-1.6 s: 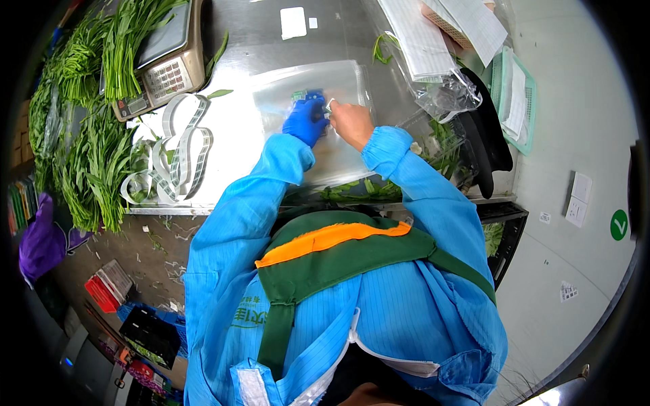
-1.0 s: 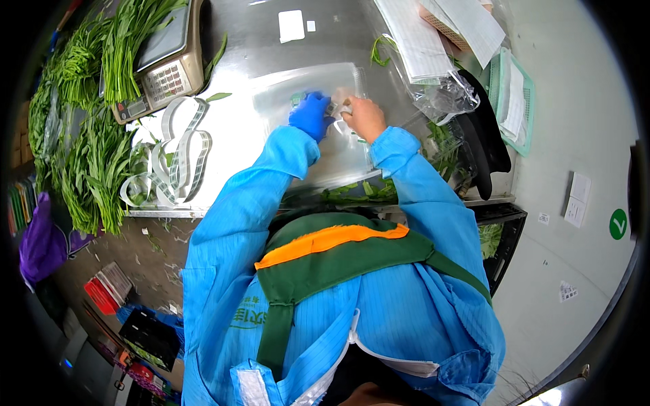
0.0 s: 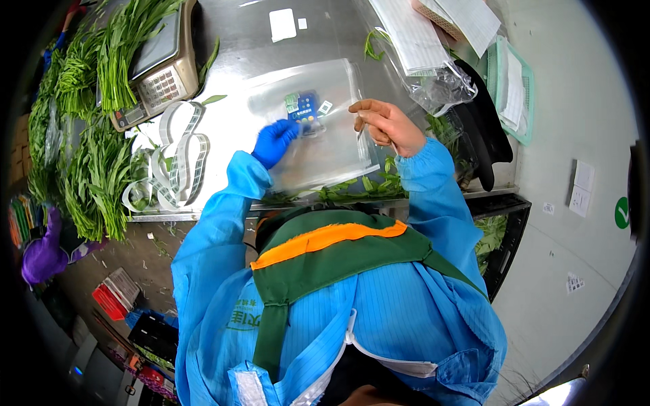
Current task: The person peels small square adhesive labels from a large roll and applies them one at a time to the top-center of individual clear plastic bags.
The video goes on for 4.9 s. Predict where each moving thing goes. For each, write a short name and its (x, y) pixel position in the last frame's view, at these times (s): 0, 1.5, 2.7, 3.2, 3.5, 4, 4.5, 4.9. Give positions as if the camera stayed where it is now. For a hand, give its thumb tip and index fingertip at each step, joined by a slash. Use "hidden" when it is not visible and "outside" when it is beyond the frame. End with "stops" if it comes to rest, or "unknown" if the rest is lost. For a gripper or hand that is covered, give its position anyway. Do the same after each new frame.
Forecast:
clear plastic bag with blue label: (307, 120) (303, 114) (292, 111) (295, 110) (295, 110) (299, 113) (299, 111) (297, 97)
small square label: (325, 107) (326, 93) hidden hidden hidden hidden hidden hidden
left hand: (298, 131)/(301, 127) (335, 146)/(350, 144) (320, 108)/(311, 96) (318, 133)/(317, 121) (318, 140)/(320, 131) (320, 136)/(323, 130) (312, 128)/(306, 115) (295, 112)/(294, 109)
right hand: (361, 117)/(352, 114) (351, 113)/(346, 115) (317, 91)/(316, 87) (345, 59)/(343, 55) (329, 85)/(325, 82) (326, 95)/(320, 92) (323, 92)/(318, 82) (357, 102)/(343, 95)

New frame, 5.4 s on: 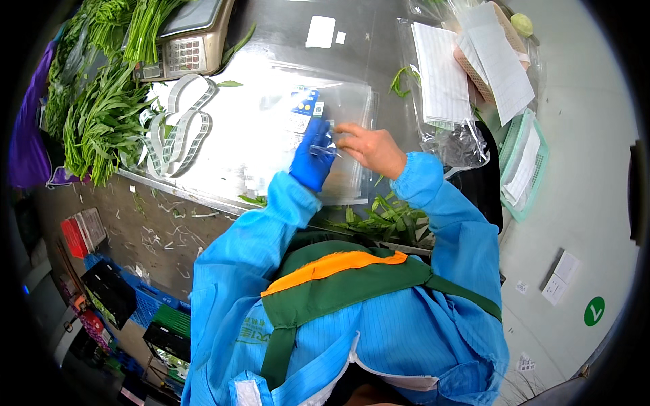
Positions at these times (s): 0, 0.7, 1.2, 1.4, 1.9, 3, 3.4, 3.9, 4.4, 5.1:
clear plastic bag with blue label: (307, 120) (303, 123) (302, 126) (304, 127) (304, 128) (325, 97) (316, 30) hidden hidden hidden
clear plastic bag with blue label: (309, 145) (309, 145) (309, 145) (309, 145) (309, 145) (309, 145) (314, 137) (316, 52) (321, 32) hidden
clear plastic bag with blue label: hidden hidden hidden hidden hidden hidden hidden (311, 144) (314, 141) (312, 31)
small square label: hidden hidden hidden hidden hidden (414, 132) (374, 135) (359, 154) (333, 132) hidden
left hand: (310, 128)/(321, 123) (320, 134)/(322, 125) (323, 136)/(325, 128) (326, 138)/(327, 129) (327, 146)/(328, 142) (350, 96)/(349, 84) (314, 160)/(314, 133) (291, 62)/(299, 60) (299, 171)/(299, 157) (232, 36)/(232, 29)
right hand: (348, 151)/(342, 144) (329, 128)/(332, 125) (337, 126)/(335, 121) (332, 128)/(332, 125) (350, 109)/(352, 105) (410, 88)/(397, 86) (383, 133)/(380, 110) (370, 155)/(363, 138) (336, 128)/(326, 122) (320, 75)/(324, 47)

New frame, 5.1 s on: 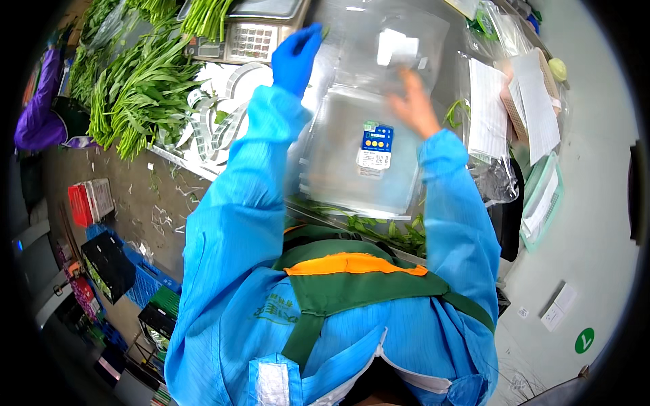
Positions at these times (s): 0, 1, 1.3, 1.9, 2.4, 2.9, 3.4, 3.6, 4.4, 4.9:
long strip of small labels: (225, 117) (244, 142) (271, 115) (275, 174) (297, 206) (309, 215) (307, 196) (302, 191) (275, 145) (287, 137)
clear plastic bag with blue label: (366, 155) (366, 155) (366, 155) (366, 155) (366, 155) (366, 155) (366, 155) (366, 155) (382, 151) (414, 79)
left hand: (319, 37)/(317, 29) (172, 164)/(164, 157) (176, 159)/(163, 151) (308, 201)/(312, 180) (344, 227)/(343, 209) (350, 202)/(360, 187) (364, 197)/(375, 179) (350, 184)/(357, 170) (345, 158)/(336, 153) (311, 134)/(342, 123)
right hand: (392, 95)/(401, 69) (314, 149)/(317, 148) (329, 160)/(328, 160) (379, 187)/(378, 179) (381, 214)/(384, 204) (391, 207)/(395, 203) (380, 219)/(375, 206) (381, 217)/(376, 210) (399, 186)/(398, 152) (386, 157)/(379, 137)

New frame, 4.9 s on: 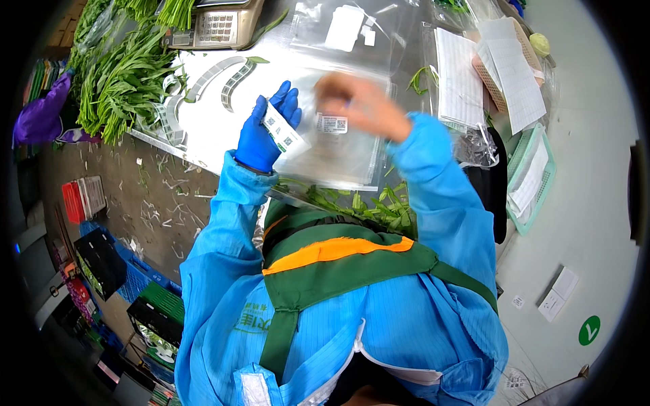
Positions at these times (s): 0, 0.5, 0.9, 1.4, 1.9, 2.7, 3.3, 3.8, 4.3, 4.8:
long strip of small labels: (236, 101) (241, 111) (242, 111) (249, 96) (254, 101) (257, 101) (270, 81) (254, 102) (262, 102) (260, 105)
clear plastic bag with blue label: (330, 130) (330, 130) (331, 125) (354, 28) (349, 25) (349, 25) hidden hidden hidden hidden
clear plastic bag with blue label: hidden hidden hidden (334, 122) (334, 122) (333, 115) (349, 27) stops
small square label: hidden hidden hidden hidden hidden hidden (304, 132) (353, 118) (353, 108) (352, 114)
left hand: (257, 97)/(288, 86) (300, 119)/(303, 119) (316, 152)/(313, 146) (261, 85)/(288, 88) (292, 106)/(314, 102) (306, 114)/(305, 112) (281, 95)/(305, 88) (242, 109)/(243, 97) (313, 142)/(312, 138) (311, 146)/(308, 138)
right hand: (326, 109)/(319, 91) (343, 135)/(336, 129) (354, 105)/(355, 95) (411, 34)/(414, 33) (319, 149)/(312, 141) (352, 124)/(352, 105) (310, 142)/(298, 116) (357, 123)/(353, 115) (348, 115)/(350, 94) (346, 163)/(347, 132)

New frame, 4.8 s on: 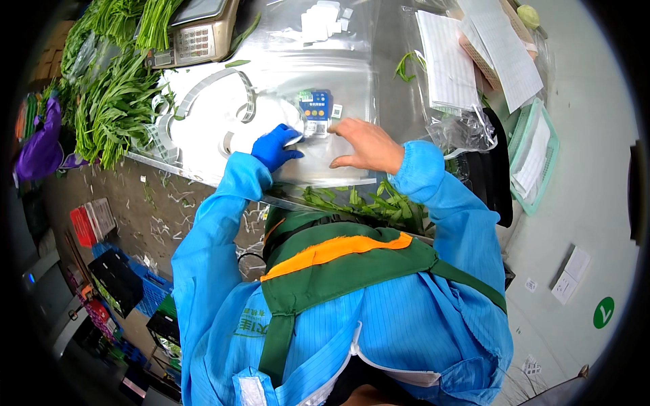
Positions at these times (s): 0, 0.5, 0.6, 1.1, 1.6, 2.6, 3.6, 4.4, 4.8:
long strip of small labels: (246, 114) (239, 111) (230, 102) (241, 109) (240, 114) (219, 107) (242, 119) (242, 121) (249, 115)
clear plastic bag with blue label: (316, 127) (314, 121) (315, 106) (320, 23) (320, 23) (320, 23) hidden hidden hidden
clear plastic bag with blue label: hidden hidden hidden (314, 126) (314, 126) (316, 97) (318, 22) hidden hidden
clear plastic bag with blue label: hidden hidden hidden hidden hidden (315, 129) (315, 129) (324, 31) (317, 26)
small square label: hidden hidden hidden (281, 149) (341, 110) hidden hidden hidden hidden
left hand: (302, 148)/(298, 140) (284, 129)/(286, 126) (252, 114)/(265, 108) (256, 111)/(285, 101) (288, 148)/(281, 136) (232, 105)/(248, 102) (278, 145)/(277, 130) (239, 107)/(264, 98) (259, 110)/(286, 98)
right hand: (336, 162)/(333, 131) (336, 138)/(337, 124) (342, 94)/(343, 92) (293, 154)/(281, 137) (343, 102)/(343, 100) (343, 71)/(344, 64) (341, 110)/(333, 99) (375, 4)/outside (295, 149)/(282, 130)

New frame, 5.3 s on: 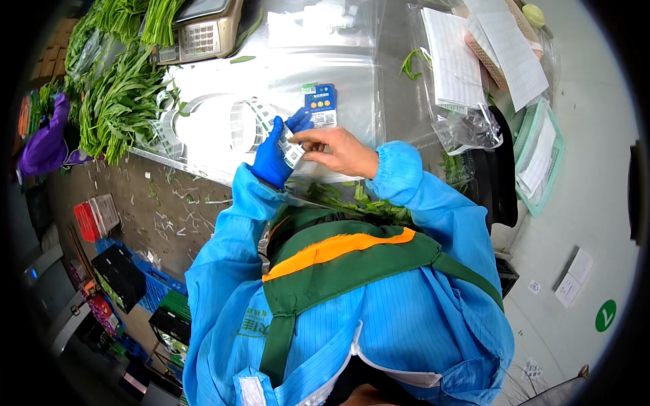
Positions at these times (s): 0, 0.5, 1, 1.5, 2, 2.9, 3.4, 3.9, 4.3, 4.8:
long strip of small labels: (259, 114) (259, 112) (251, 121) (252, 121) (252, 122) (254, 112) (236, 117) (250, 122) (251, 115) (229, 119)
clear plastic bag with blue label: (322, 120) (322, 120) (322, 120) (322, 120) (323, 122) (323, 21) (323, 21) (323, 21) (323, 21) hidden
clear plastic bag with blue label: hidden hidden hidden hidden hidden (322, 120) (322, 120) (321, 120) (319, 116) (317, 35)
small square label: (296, 153) (305, 155) (343, 105) (344, 108) (344, 106) hidden hidden hidden hidden hidden
left hand: (278, 118)/(305, 113) (286, 119)/(308, 115) (305, 153)/(300, 142) (306, 148)/(303, 143) (302, 143)/(301, 136) (258, 107)/(286, 99) (261, 125)/(263, 115) (306, 142)/(303, 138) (294, 132)/(295, 130) (227, 108)/(253, 100)
right hand: (309, 159)/(300, 151) (316, 158)/(308, 153) (350, 102)/(346, 97) (341, 106)/(337, 99) (344, 104)/(344, 92) (290, 146)/(281, 127) (338, 114)/(332, 109) (345, 110)/(341, 92) (344, 131)/(340, 115) (361, 33)/(362, 32)

